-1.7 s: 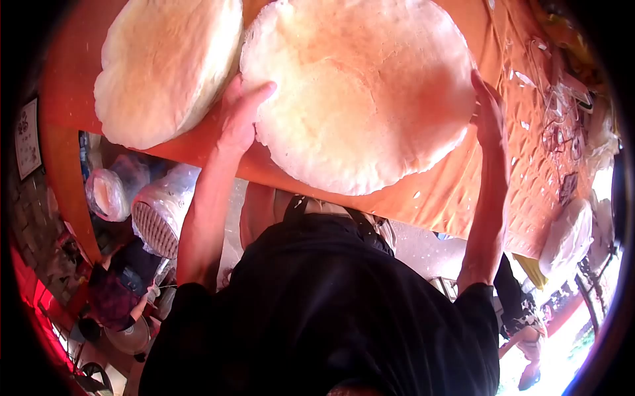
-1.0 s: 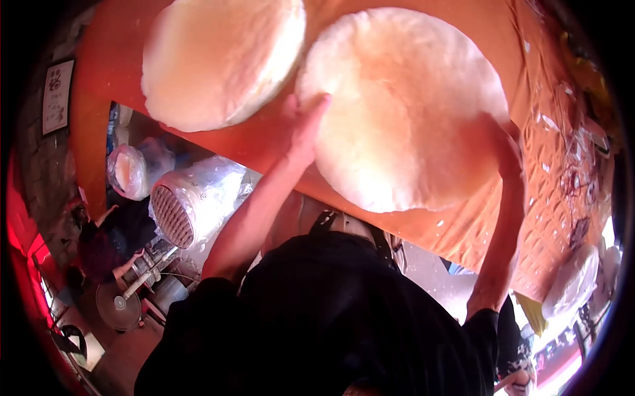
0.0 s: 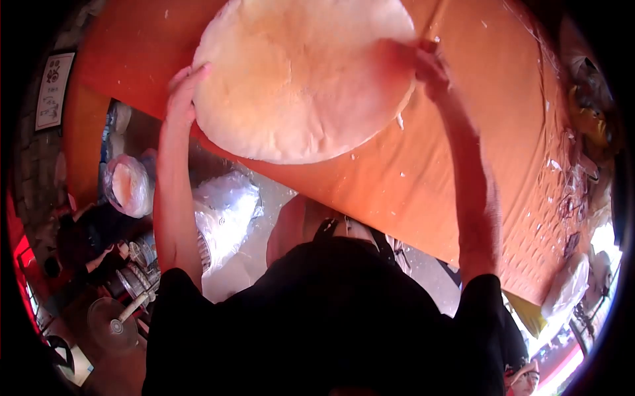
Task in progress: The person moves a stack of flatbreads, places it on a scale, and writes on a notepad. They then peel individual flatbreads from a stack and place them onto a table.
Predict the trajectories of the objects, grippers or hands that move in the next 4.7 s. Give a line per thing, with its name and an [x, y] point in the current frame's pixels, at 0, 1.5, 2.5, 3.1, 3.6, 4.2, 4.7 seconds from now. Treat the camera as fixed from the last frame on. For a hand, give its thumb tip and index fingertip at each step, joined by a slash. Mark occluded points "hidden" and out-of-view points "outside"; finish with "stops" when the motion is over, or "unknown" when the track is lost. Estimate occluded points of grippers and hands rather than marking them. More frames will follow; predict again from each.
stack of large round flatbreads: [303, 69] [300, 85] [289, 73] [287, 73] [265, 69] [291, 69] [332, 61]
left hand: [207, 68]/[207, 67] [221, 89]/[222, 79] [230, 97]/[220, 87] [212, 87]/[202, 76] [218, 46]/[226, 43] [263, 61]/[265, 27] [263, 58]/[270, 28]
right hand: [395, 43]/[399, 49] [387, 62]/[398, 55] outside outside outside [308, 111]/[332, 65] [321, 115]/[348, 72]

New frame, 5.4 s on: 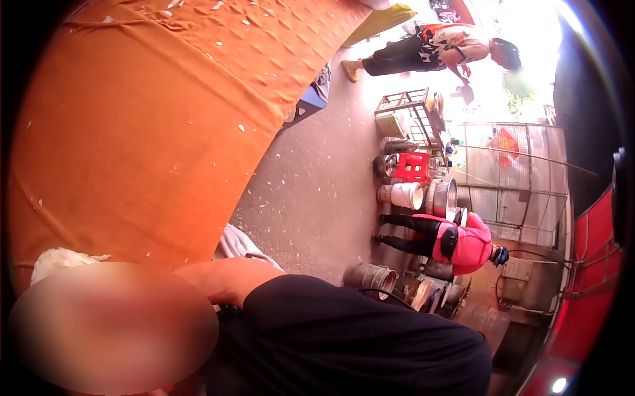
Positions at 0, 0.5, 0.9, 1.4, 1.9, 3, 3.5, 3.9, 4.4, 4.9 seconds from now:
stack of large round flatbreads: [62, 261] [66, 281] [90, 323] [99, 333] [117, 358] [119, 368] [128, 380] stops
round slatted bamboo rack: [268, 384] [268, 384] [268, 384] [268, 384] [268, 384] [268, 384] [268, 384] [267, 375] outside outside
left hand: [125, 358]/[100, 352] [121, 373]/[104, 367] [129, 389]/[116, 380] [114, 374]/[112, 363] [124, 387]/[122, 379] [144, 395]/[139, 394] [263, 370]/[261, 365] [272, 355]/[270, 349] [289, 388]/[286, 388] outside
right hand: [123, 343]/[88, 321] [125, 344]/[90, 326] [126, 347]/[91, 329] [118, 343]/[91, 328] [72, 285]/[74, 263] [57, 260]/[60, 245] unknown

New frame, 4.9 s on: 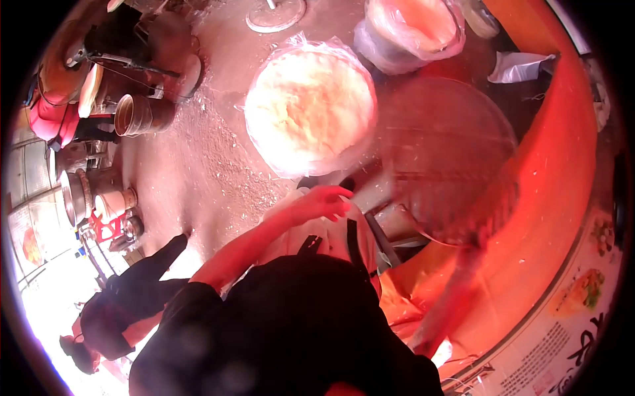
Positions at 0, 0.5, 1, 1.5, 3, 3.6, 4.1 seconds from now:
stack of large round flatbreads: [443, 350] hidden hidden hidden [403, 369] [395, 364] [397, 354]
round slatted bamboo rack: [449, 163] [522, 242] [518, 235] stops
left hand: [341, 203]/[347, 194] [270, 165]/[264, 169] [289, 170]/[288, 175] [280, 170]/[281, 175] [410, 347]/[418, 329] [412, 350]/[418, 338] [413, 342]/[413, 330]
right hand: [483, 232]/[480, 222] [505, 252]/[505, 245] [516, 235]/[515, 228] [511, 245]/[512, 240] [387, 380]/[389, 382] [396, 378]/[394, 370] [394, 375]/[393, 367]

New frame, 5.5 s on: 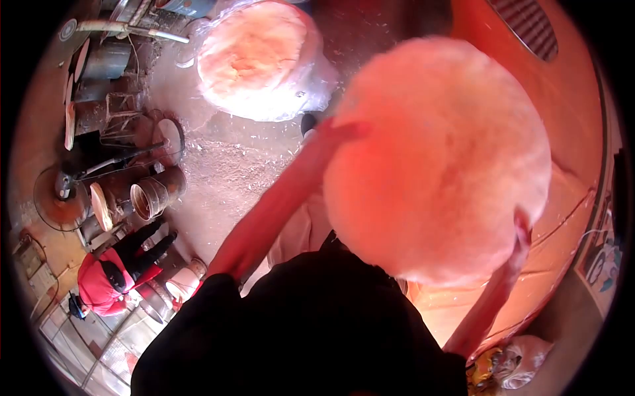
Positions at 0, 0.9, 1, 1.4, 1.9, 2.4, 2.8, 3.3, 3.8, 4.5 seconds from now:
stack of large round flatbreads: [438, 160] [245, 60] [245, 61] [246, 55] stops
large clear plastic bag of flatbreads: [263, 61] [263, 61] [263, 61] [263, 61] [263, 61] [291, 110] [283, 113] [276, 127] [275, 129] [305, 128]
left hand: [360, 126]/[370, 118] [195, 74]/[206, 73] [194, 72]/[206, 71] [187, 78]/[199, 77] [187, 82]/[201, 78] [188, 94]/[201, 93] [190, 100]/[201, 101] [241, 115]/[253, 117] [256, 123]/[259, 123] [251, 117]/[250, 121]
right hand: [517, 224]/[512, 203] [280, 21]/[279, 19] [280, 21]/[284, 19] [308, 47]/[311, 50] [314, 54]/[308, 60] [312, 19]/[299, 20] [308, 17]/[297, 15] [295, 86]/[297, 95] [281, 99]/[285, 100] [312, 74]/[317, 72]

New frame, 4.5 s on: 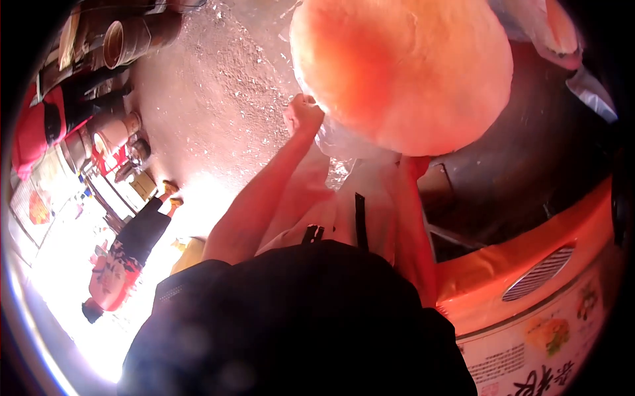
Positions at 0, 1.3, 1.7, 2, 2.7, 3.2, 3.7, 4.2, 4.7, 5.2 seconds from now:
round slatted bamboo rack: [538, 274] [538, 274] [538, 274] [538, 274] [538, 274] [538, 274] [538, 274] [538, 274] [538, 274] [553, 280]
large clear plastic bag of flatbreads: [347, 142] [368, 130] [364, 134] [363, 132] [349, 127] [345, 152] [344, 155] [334, 156] [352, 59] [365, 60]
left hand: [319, 108]/[311, 104] [374, 132]/[361, 126] [318, 109]/[299, 102] [309, 87]/[304, 87] [288, 15]/[291, 16] [298, 4]/[299, 1] outside [293, 82]/[297, 84] [310, 133]/[311, 130] [295, 137]/[302, 144]
right hand: [410, 136]/[414, 136] [400, 157]/[401, 151] [463, 123]/[462, 119] [510, 112]/[504, 101] [513, 42]/[507, 36] [493, 9]/outside outside [513, 68]/[510, 67] [561, 227]/[568, 232] [543, 249]/[547, 251]

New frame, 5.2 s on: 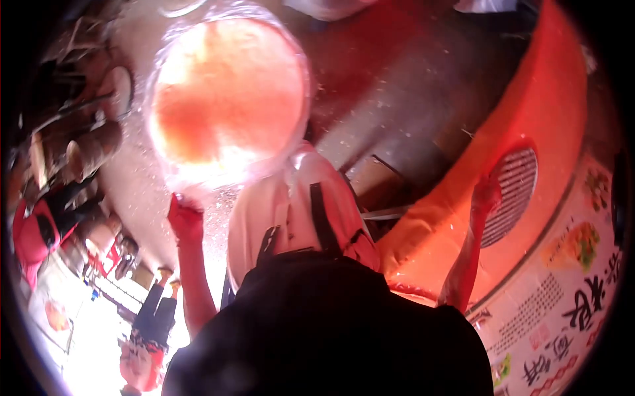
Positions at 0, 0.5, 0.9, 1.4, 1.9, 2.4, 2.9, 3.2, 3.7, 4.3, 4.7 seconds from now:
round slatted bamboo rack: [508, 196] [481, 199] [396, 137] [201, 115] [214, 96] stops
large clear plastic bag of flatbreads: [228, 114] [241, 102] stops
left hand: [177, 194]/[180, 197] [231, 202]/[245, 209] [237, 94]/[326, 91] [175, 168]/[188, 158] [191, 177]/[193, 180] [240, 95]/[226, 100] outside outside outside unknown
right hand: [482, 173]/[490, 172] [459, 174]/[476, 158] [488, 223]/[591, 82] [264, 184]/[243, 175] [397, 136]/[394, 126] [520, 99]/[534, 96] [515, 93]/[521, 95] [514, 60]/[515, 65] outside outside unknown

